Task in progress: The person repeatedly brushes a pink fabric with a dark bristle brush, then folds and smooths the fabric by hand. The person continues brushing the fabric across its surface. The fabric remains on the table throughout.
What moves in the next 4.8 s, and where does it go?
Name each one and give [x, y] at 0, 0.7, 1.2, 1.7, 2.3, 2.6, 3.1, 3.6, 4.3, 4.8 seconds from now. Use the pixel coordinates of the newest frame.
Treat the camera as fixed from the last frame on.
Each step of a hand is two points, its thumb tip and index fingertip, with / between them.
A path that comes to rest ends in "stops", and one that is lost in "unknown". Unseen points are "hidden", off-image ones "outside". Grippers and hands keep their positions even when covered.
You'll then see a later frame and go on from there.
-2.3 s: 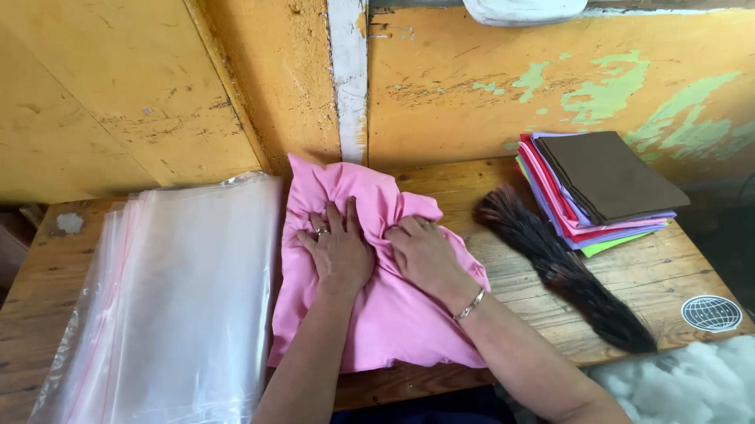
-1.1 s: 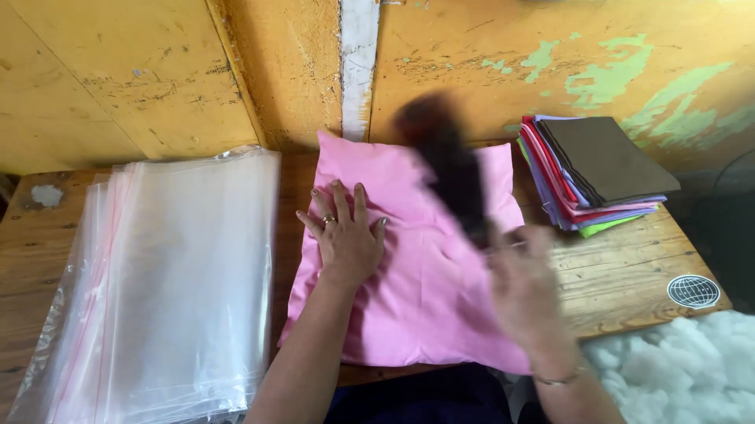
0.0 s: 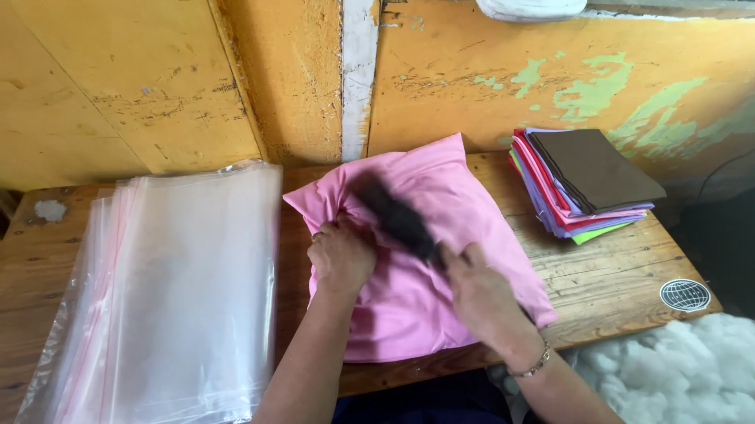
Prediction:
pink fabric cushion: [415, 250] [416, 264] [400, 254] [402, 242] [401, 242] [401, 238] [399, 240] [406, 244] [424, 263] [426, 251]
dark bristle brush: [439, 254] [493, 228] [439, 236] [483, 227] [463, 222] [478, 225] [467, 243] [510, 276] [544, 242] [470, 226]
left hand: [365, 226]/[342, 228] [364, 252]/[363, 249] [383, 235]/[371, 204] [384, 236]/[352, 203] [389, 240]/[355, 210] [388, 240]/[355, 211] [386, 240]/[350, 214] [381, 264]/[345, 237] [396, 234]/[379, 207] [453, 289]/[454, 275]
right hand: [454, 281]/[442, 245] [495, 240]/[503, 223] [445, 249]/[435, 217] [481, 241]/[482, 219] [469, 236]/[468, 233] [489, 228]/[484, 225] [478, 252]/[466, 238] [529, 286]/[507, 265] [543, 244]/[540, 227] [479, 233]/[456, 219]

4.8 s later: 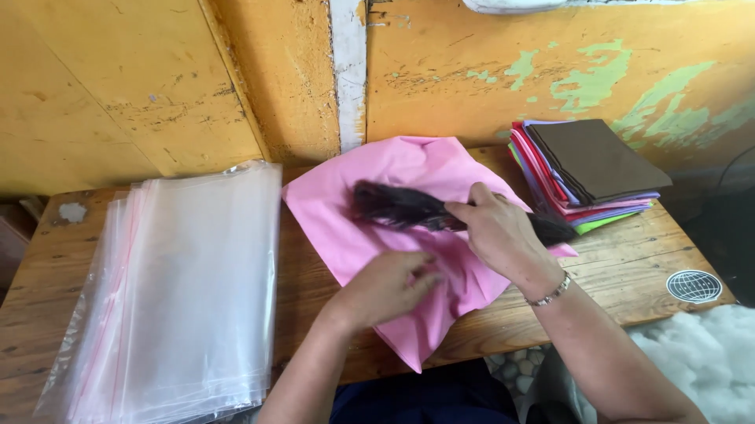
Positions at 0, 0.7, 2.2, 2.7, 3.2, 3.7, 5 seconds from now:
pink fabric cushion: [415, 241] [449, 243] [411, 256] [412, 255] [414, 251] [426, 280] [435, 277]
dark bristle brush: [460, 217] [502, 216] [447, 239] [437, 246] [497, 235] [494, 238] [430, 236]
left hand: [441, 277]/[444, 265] [422, 275]/[399, 286] [370, 225]/[340, 197] [375, 231]/[370, 226] [392, 226]/[365, 199] [409, 289]/[377, 234] [397, 269]/[383, 242]
right hand: [472, 224]/[450, 212] [512, 225]/[502, 208] [469, 258]/[452, 237] [459, 275]/[439, 244] [478, 241]/[508, 230] [503, 257]/[496, 234] [447, 247]/[442, 238]

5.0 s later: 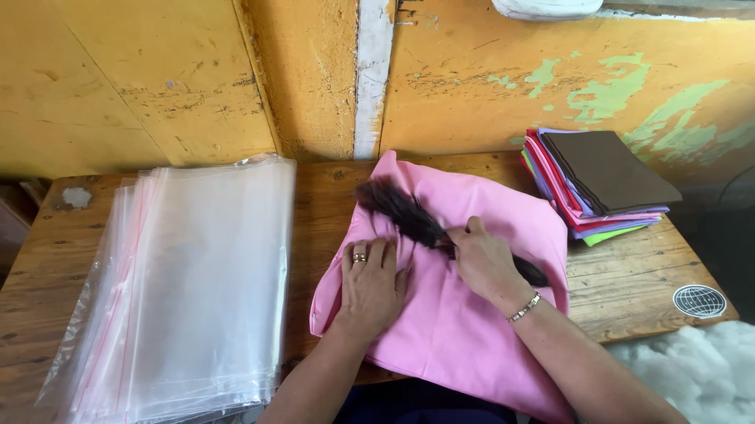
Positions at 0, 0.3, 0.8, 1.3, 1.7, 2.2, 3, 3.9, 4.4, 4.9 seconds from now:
pink fabric cushion: [446, 280] [448, 278] [450, 279] [442, 273] [436, 269] [423, 258] [412, 262] [398, 269] stops
dark bristle brush: [448, 240] [441, 252] [475, 226] [487, 221] [445, 254] [479, 233] [547, 198] stops
left hand: [408, 271]/[393, 243] [410, 270]/[392, 251] [412, 265]/[395, 237] [409, 261]/[386, 233] [402, 265]/[370, 251] [425, 275]/[401, 224] [435, 205]/[416, 180] [405, 207]/[399, 183] [418, 214]/[402, 205] [426, 212]/[408, 185]
right hand: [458, 251]/[452, 241] [451, 262]/[443, 257] [486, 236]/[478, 227] [495, 229]/[487, 218] [458, 273]/[443, 256] [482, 252]/[473, 226] [460, 195]/[456, 183] [427, 233]/[429, 220] [455, 229]/[463, 219] [460, 223]/[473, 207]

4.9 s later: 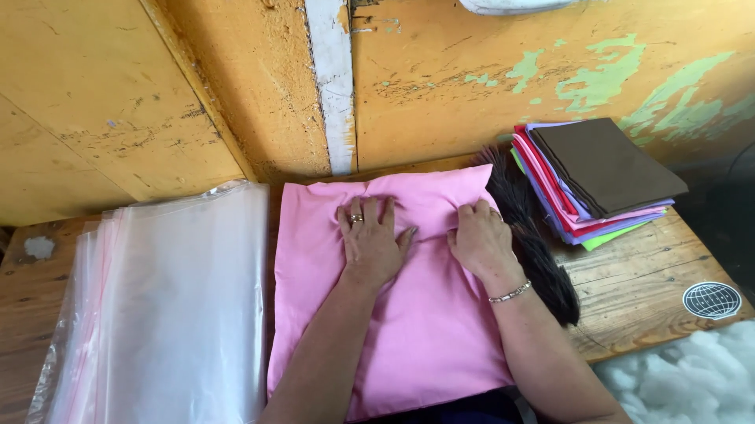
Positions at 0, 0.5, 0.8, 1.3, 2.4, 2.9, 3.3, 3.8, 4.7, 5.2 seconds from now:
left hand: [412, 231]/[391, 202] [412, 232]/[395, 219] [411, 233]/[396, 218] [409, 237]/[395, 213] [415, 236]/[397, 210] [416, 237]/[398, 210] [406, 240]/[400, 217] [411, 239]/[403, 209] stops
right hand: [450, 237]/[463, 218] [449, 230]/[455, 218] [448, 231]/[451, 219] [444, 233]/[449, 224] [438, 236]/[435, 210] [437, 234]/[440, 207] [416, 242]/[400, 217] [441, 223]/[440, 195] [440, 220]/[440, 193] [420, 219]/[415, 206]

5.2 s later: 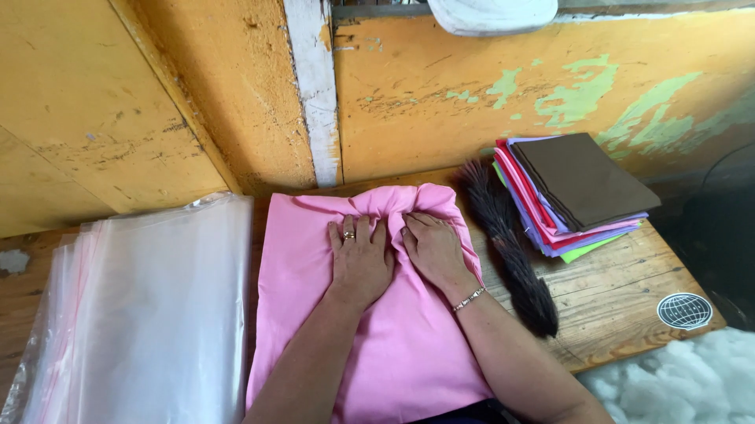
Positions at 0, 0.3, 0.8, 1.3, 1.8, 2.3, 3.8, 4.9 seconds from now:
pink fabric cushion: [370, 302] [369, 297] [371, 294] [374, 298] [372, 305] [372, 301] [372, 302] [373, 277]
left hand: [391, 251]/[382, 221] [392, 248]/[381, 217] [393, 248]/[383, 211] [386, 241]/[380, 208] [383, 245]/[379, 215] [372, 243]/[318, 217] [375, 237]/[350, 229] [323, 266]/[314, 249]
right hand: [403, 231]/[399, 218] [406, 225]/[401, 213] [406, 232]/[411, 208] [408, 228]/[412, 212] [406, 244]/[407, 232] [415, 231]/[417, 228] [415, 228]/[417, 221] [383, 277]/[396, 238]

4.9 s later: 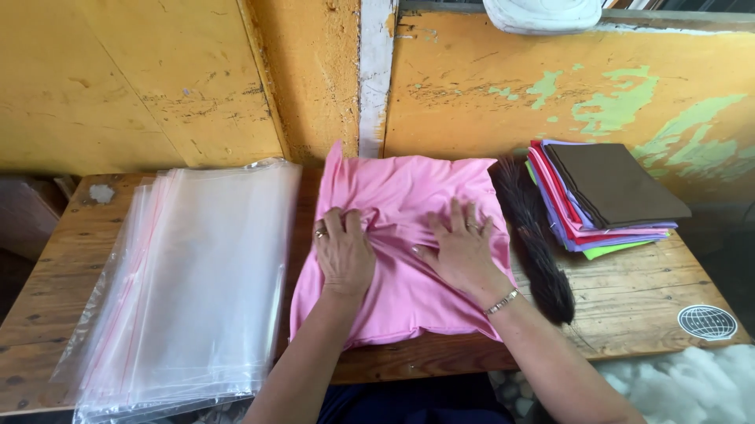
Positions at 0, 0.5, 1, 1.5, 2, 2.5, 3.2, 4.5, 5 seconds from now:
pink fabric cushion: [403, 250] [401, 240] [402, 267] [401, 268] [418, 266] [416, 274] [411, 271] [407, 259] [411, 283]
left hand: [359, 234]/[354, 217] [398, 276]/[379, 241] [380, 228]/[370, 216] [379, 242]/[364, 218] [388, 294]/[377, 306] [392, 245]/[386, 219] [381, 240]/[378, 229] [378, 238]/[354, 201] [393, 268]/[370, 269]
right hand: [413, 249]/[428, 217] [419, 278]/[418, 255] [439, 266]/[452, 230] [433, 276]/[469, 230] [446, 198]/[457, 167] [431, 262]/[425, 241] [409, 241]/[416, 228] [450, 285]/[468, 229] [473, 217]/[476, 192]

